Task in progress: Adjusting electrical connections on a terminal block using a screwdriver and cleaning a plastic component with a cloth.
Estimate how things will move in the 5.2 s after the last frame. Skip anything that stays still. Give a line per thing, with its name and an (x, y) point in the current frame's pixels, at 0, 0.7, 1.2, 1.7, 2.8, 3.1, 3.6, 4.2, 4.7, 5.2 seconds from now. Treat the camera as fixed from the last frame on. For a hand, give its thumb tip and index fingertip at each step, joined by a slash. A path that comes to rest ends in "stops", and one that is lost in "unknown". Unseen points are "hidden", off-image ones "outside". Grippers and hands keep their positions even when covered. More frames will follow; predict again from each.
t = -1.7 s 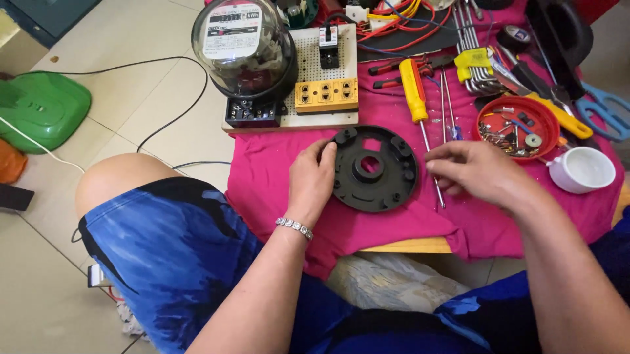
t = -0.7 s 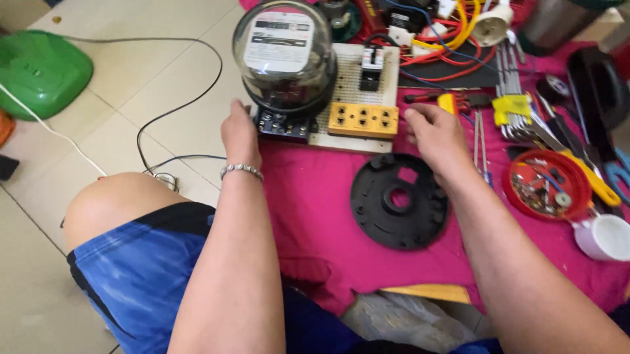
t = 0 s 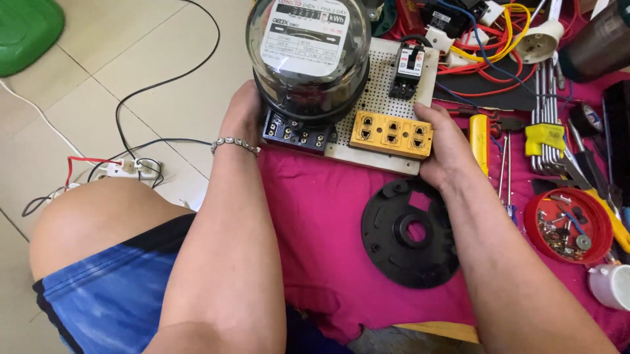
board with electric meter and yellow sockets: (346, 94) (352, 90) (368, 90) (364, 86) (361, 89) (359, 91) (358, 95) (355, 109) stops
dark navy cloth: hidden hidden (241, 79) (177, 69) (184, 93) (240, 132) (254, 142) (248, 157) (346, 216) outside
left hand: (269, 69)/(269, 84) (263, 75)/(266, 82) (209, 67)/(211, 67) outside/(41, 3) (124, 129)/(149, 124) (235, 97)/(216, 92) (274, 104)/(275, 104) (246, 115)/(243, 113) (342, 142)/(350, 156) (401, 314)/(405, 277)
right hand: (419, 102)/(427, 100) (430, 96)/(406, 103) (441, 110)/(417, 116) (431, 113)/(412, 102) (426, 106)/(411, 110) (423, 103)/(409, 109) (429, 85)/(440, 107) (456, 120)/(467, 105) (435, 213)/(417, 183) outside

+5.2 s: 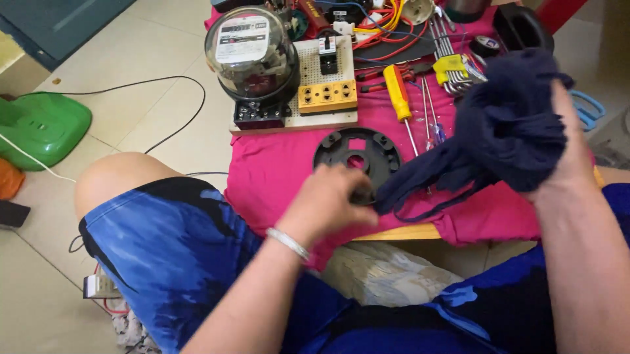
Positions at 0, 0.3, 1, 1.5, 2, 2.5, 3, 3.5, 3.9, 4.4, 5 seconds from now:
black round plastic plate: (356, 163) (360, 159) (352, 156) (348, 165) (350, 186) (355, 191) (355, 169) (336, 141) (330, 138) (348, 129) (351, 141)
dark navy cloth: (507, 128) (503, 131) (371, 125) (363, 137) (333, 147) (337, 147) (366, 141) (367, 188) (361, 191) (347, 185) (375, 162)
left hand: (370, 220)/(367, 192) (365, 195)/(365, 190) (306, 137)/(325, 140) (305, 141)/(320, 148) (307, 135)/(326, 143) (318, 136)/(333, 150) (316, 136)/(331, 149) (282, 120)/(299, 128) (275, 121)/(291, 131) (296, 120)/(317, 126) (317, 127)/(336, 141)
right hand: (537, 72)/(504, 71) (549, 80)/(520, 73) (365, 98)/(389, 92) (360, 124)/(370, 111) (322, 137)/(333, 125) (330, 139)/(337, 118) (368, 122)/(368, 101) (368, 182)/(356, 148) (359, 190)/(346, 159) (349, 182)/(335, 149) (382, 151)/(369, 117)

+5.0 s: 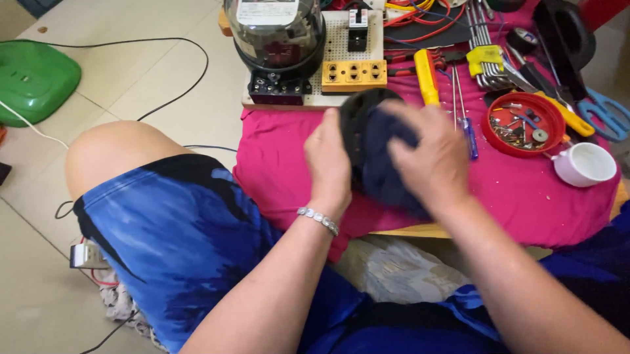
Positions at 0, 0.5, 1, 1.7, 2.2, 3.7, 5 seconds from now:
black round plastic plate: (360, 133) (362, 150) (364, 169) (373, 161) (369, 165) (369, 134) (361, 128)
dark navy cloth: (387, 157) (378, 150) (392, 140) (414, 150) (419, 155) (421, 155) (399, 131)
left hand: (328, 114)/(346, 131) (348, 131)/(355, 123) (343, 115)/(349, 152) (350, 123)/(351, 163) (382, 156)/(376, 138) (351, 120)/(339, 112) (334, 99)/(332, 105)
right hand: (396, 146)/(386, 108) (384, 138)/(378, 99) (373, 112)/(371, 83) (407, 96)/(411, 102) (395, 112)/(402, 107) (432, 99)/(430, 104) (374, 118)/(415, 73)

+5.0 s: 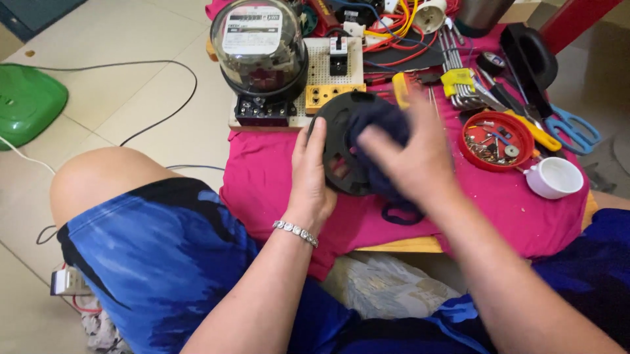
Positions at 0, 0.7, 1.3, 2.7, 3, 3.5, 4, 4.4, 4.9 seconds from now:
black round plastic plate: (348, 145) (350, 132) (356, 151) (342, 140) (360, 154) (345, 144) (326, 134) (328, 133) (330, 139)
dark navy cloth: (384, 148) (372, 169) (390, 161) (405, 168) (411, 157) (396, 185) (379, 198) (354, 217) (351, 217)
left hand: (321, 118)/(321, 123) (329, 121)/(338, 127) (327, 123)/(339, 132) (310, 117)/(310, 119) (342, 125)/(340, 127) (314, 120)/(315, 129) (284, 121)/(291, 131) (287, 122)/(292, 131) (297, 123)/(300, 132)
right hand: (359, 136)/(398, 93) (360, 135)/(365, 116) (382, 123)/(395, 112) (395, 130)/(405, 117) (398, 117)/(412, 99) (383, 150)/(389, 137) (363, 165)/(369, 151) (324, 195)/(328, 176) (325, 191)/(331, 171)

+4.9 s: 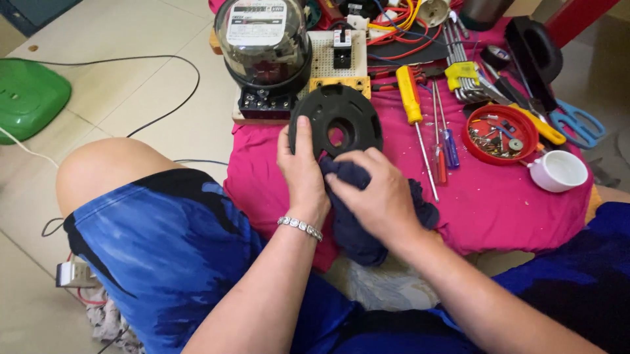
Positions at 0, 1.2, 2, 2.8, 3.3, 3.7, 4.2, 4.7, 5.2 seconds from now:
black round plastic plate: (336, 133) (314, 118) (374, 145) (374, 150) (366, 136) (362, 167) (382, 170) (389, 169) (394, 168)
dark navy cloth: (356, 211) (434, 150) (399, 148) (395, 132) (415, 140) (362, 138) (369, 138) (395, 132) (415, 145)
left hand: (303, 116)/(305, 126) (271, 110)/(277, 106) (329, 117)/(348, 119) (338, 118)/(348, 124) (334, 121)/(346, 128) (335, 122)/(354, 130) (386, 154)/(376, 132) (392, 158)/(386, 139) (398, 160)/(390, 146)
right hand: (331, 185)/(336, 165) (445, 144)/(431, 99) (407, 132)/(396, 114) (400, 130)/(401, 118) (360, 152)/(354, 142) (360, 136)/(356, 118) (381, 122)/(376, 112) (402, 111)/(401, 111) (422, 111)/(417, 115)

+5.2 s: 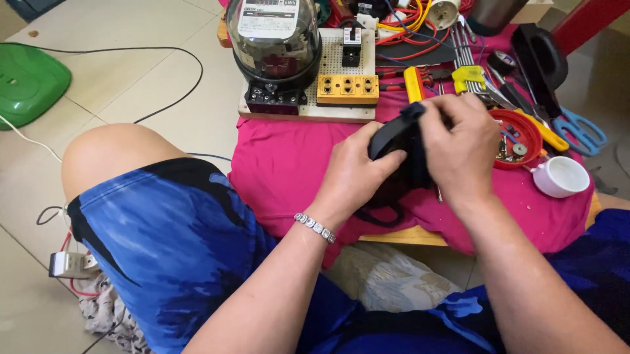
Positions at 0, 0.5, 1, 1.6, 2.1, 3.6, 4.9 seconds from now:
black round plastic plate: (396, 165) (399, 163) (399, 160) (394, 158) (386, 160) (369, 160) (377, 160)
dark navy cloth: (417, 143) (432, 153) (435, 155) (403, 121) (385, 129) (386, 144) (383, 132)
left hand: (401, 157)/(392, 143) (405, 160)/(397, 144) (401, 156)/(392, 142) (405, 156)/(391, 135) (394, 152)/(381, 137) (371, 153)/(371, 126) (388, 153)/(381, 139)
right hand: (426, 109)/(421, 112) (433, 107)/(434, 115) (443, 118)/(438, 120) (402, 114)/(395, 102) (387, 120)/(392, 115) (368, 139)/(376, 128) (387, 120)/(385, 123)

